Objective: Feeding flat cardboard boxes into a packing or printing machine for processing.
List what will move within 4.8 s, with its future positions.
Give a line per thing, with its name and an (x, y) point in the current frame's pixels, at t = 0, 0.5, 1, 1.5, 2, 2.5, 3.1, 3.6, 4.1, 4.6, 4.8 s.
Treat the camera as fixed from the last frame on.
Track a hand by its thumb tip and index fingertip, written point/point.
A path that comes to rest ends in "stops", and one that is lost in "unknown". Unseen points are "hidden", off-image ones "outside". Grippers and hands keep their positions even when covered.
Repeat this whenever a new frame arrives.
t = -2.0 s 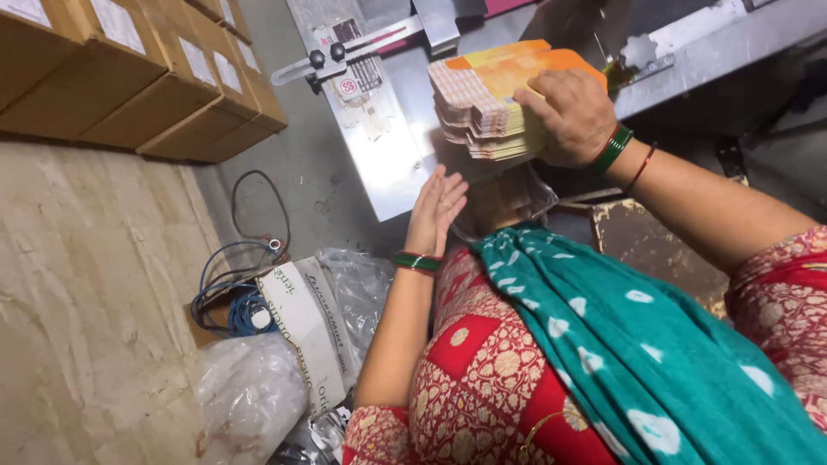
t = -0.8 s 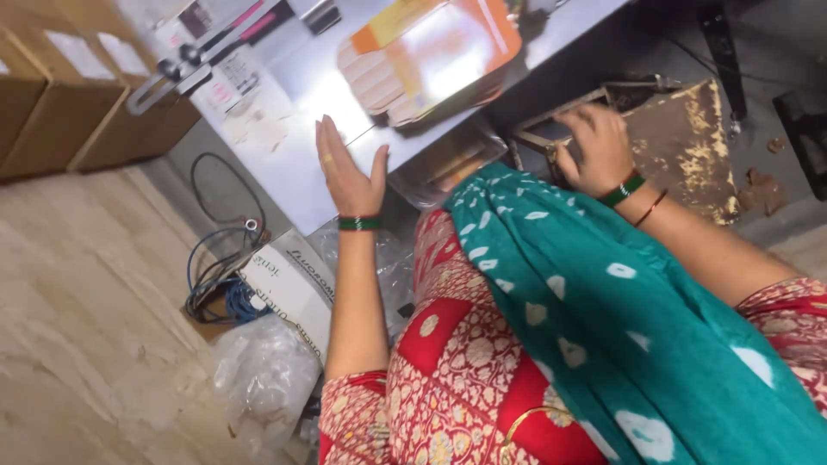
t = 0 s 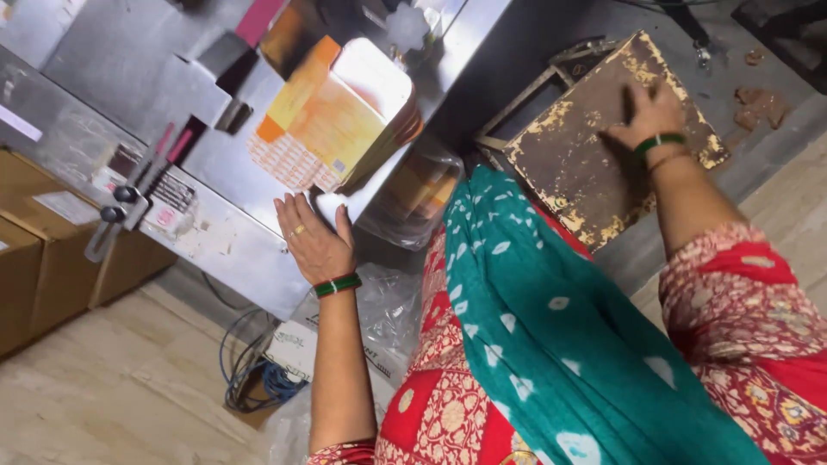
worn brown metal stool: (607, 142) (632, 127) (599, 159) (594, 146) (633, 75) hidden hidden hidden hidden hidden hidden
left hand: (340, 207)/(295, 195) (352, 203)/(289, 196) (362, 204)/(300, 186) (357, 201)/(301, 180) (366, 189)/(318, 180) (335, 190)/(281, 179) (365, 201)/(321, 244) (493, 201)/(447, 214) (530, 172)/(518, 130) outside/(612, 447) (647, 422)/(546, 382)
right hand: (604, 128)/(640, 81) (533, 167)/(542, 133) (510, 189)/(528, 158) (530, 154)/(534, 138) outside outside outside outside outside outside (407, 190)/(349, 179)

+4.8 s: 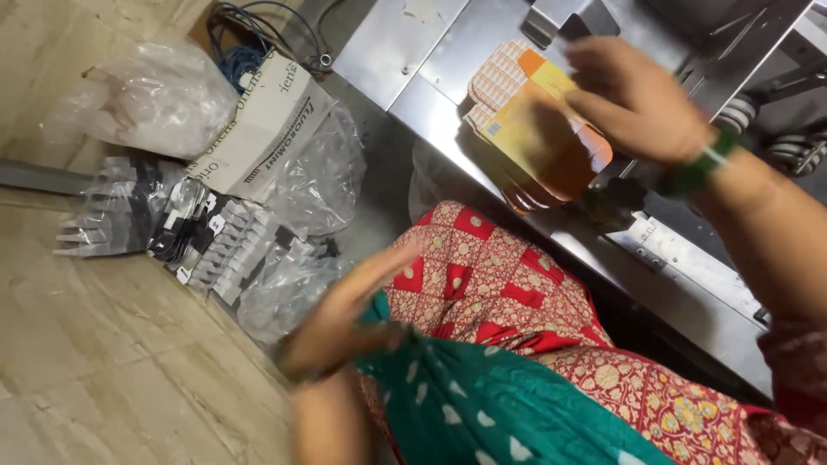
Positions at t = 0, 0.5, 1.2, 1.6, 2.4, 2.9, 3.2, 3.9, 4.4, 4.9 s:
small bundle of flat orange cartons: hidden (517, 116) (505, 115) (498, 102) (469, 144) (491, 213) (494, 225) (491, 243) (475, 230) (503, 240)
left hand: (397, 346)/(415, 252) (518, 148)/(501, 129) (488, 130)/(474, 122) (473, 129)/(463, 112) (453, 166)/(429, 131) (480, 232)/(460, 191) (493, 247)/(477, 200) (491, 200)/(497, 180) (449, 209)/(468, 129) (409, 212)/(474, 153)
right hand: (571, 101)/(574, 51) (506, 101)/(532, 40) (493, 97)/(526, 61) (501, 97)/(533, 32) (479, 165)/(503, 104) (528, 244)/(547, 184) (493, 242)/(497, 191) (514, 229)/(507, 222) (501, 208)/(479, 179) (541, 226)/(511, 209)

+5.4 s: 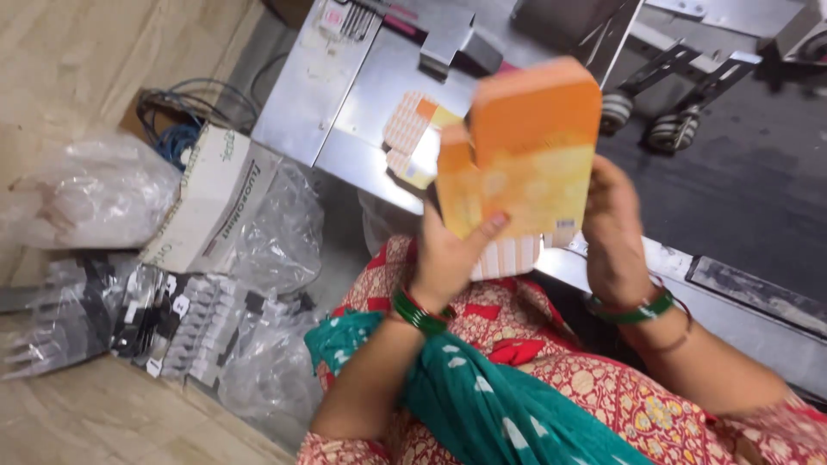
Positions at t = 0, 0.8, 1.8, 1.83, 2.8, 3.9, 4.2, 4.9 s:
small bundle of flat orange cartons: (519, 168) (538, 44) (543, 39) (542, 39) (529, 49) (551, 37) stops
single flat orange carton: hidden hidden hidden hidden (593, 99) (692, 138) (726, 146) (593, 62)
left hand: (500, 214)/(473, 171) (524, 42)/(508, 17) (523, 53)/(514, 16) (523, 54)/(514, 18) (506, 62)/(491, 23) (354, 142)/(335, 125) (378, 153)/(361, 132) (521, 118)/(517, 105)
right hand: (595, 209)/(591, 156) (599, 248)/(624, 227) outside outside (580, 257)/(588, 259) (685, 150)/(778, 153) (731, 150)/(748, 159) (640, 171)/(702, 111)

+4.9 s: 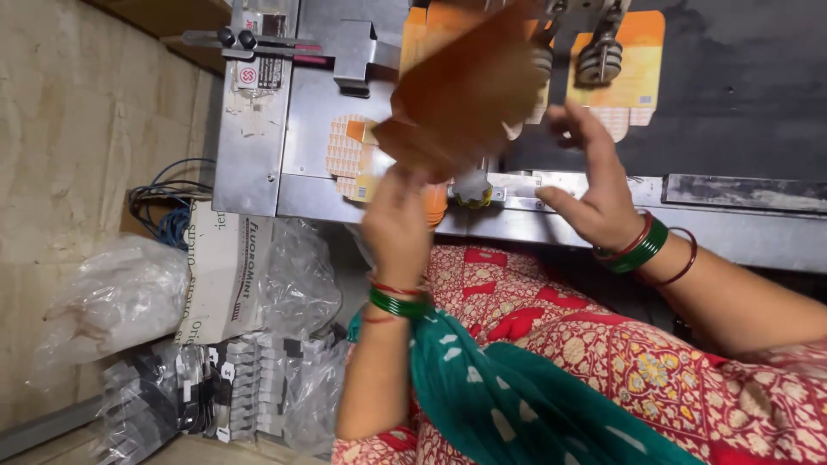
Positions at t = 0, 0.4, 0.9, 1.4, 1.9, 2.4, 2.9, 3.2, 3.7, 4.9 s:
single flat orange carton: (463, 93) (394, 38) (425, 50) hidden hidden hidden hidden hidden hidden hidden
left hand: (419, 175)/(411, 163) (367, 76)/(359, 59) (367, 49)/(398, 86) (389, 46)/(419, 55) (410, 38)/(403, 59) (465, 74)/(391, 31) (456, 72)/(390, 37) (460, 57)/(400, 38) (454, 61)/(413, 66) (457, 62)/(417, 69)
right hand: (545, 185)/(577, 108) (550, 226)/(565, 196) (546, 229)/(557, 201) (553, 231)/(564, 204) (555, 230)/(566, 204) (561, 229)/(580, 237) (570, 228)/(591, 233) (574, 221)/(595, 229) stops

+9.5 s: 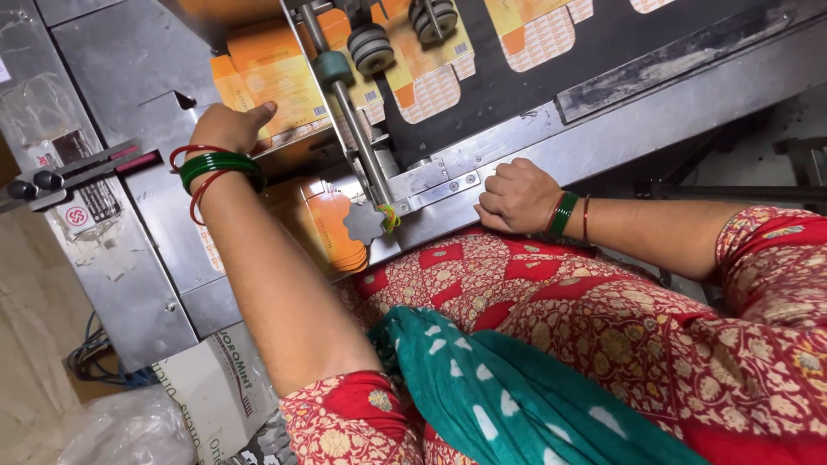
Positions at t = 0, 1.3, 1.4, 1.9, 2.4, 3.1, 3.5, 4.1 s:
small bundle of flat orange cartons: hidden hidden hidden (247, 262) (218, 281) (357, 341) (334, 371) (322, 394)
left hand: (273, 107)/(250, 130) (266, 348)/(224, 357) (290, 341)/(261, 338) (290, 294)/(264, 285) (271, 297)/(252, 280) (377, 333)/(352, 322) (299, 403)/(260, 383) (181, 437)/(252, 349)
right hand: (478, 205)/(501, 206) (411, 314)/(425, 300) (320, 354)/(318, 334) (201, 288)/(162, 214) (165, 312)/(158, 257) (372, 350)/(309, 338) (359, 336)/(316, 327) (327, 356)/(313, 346)

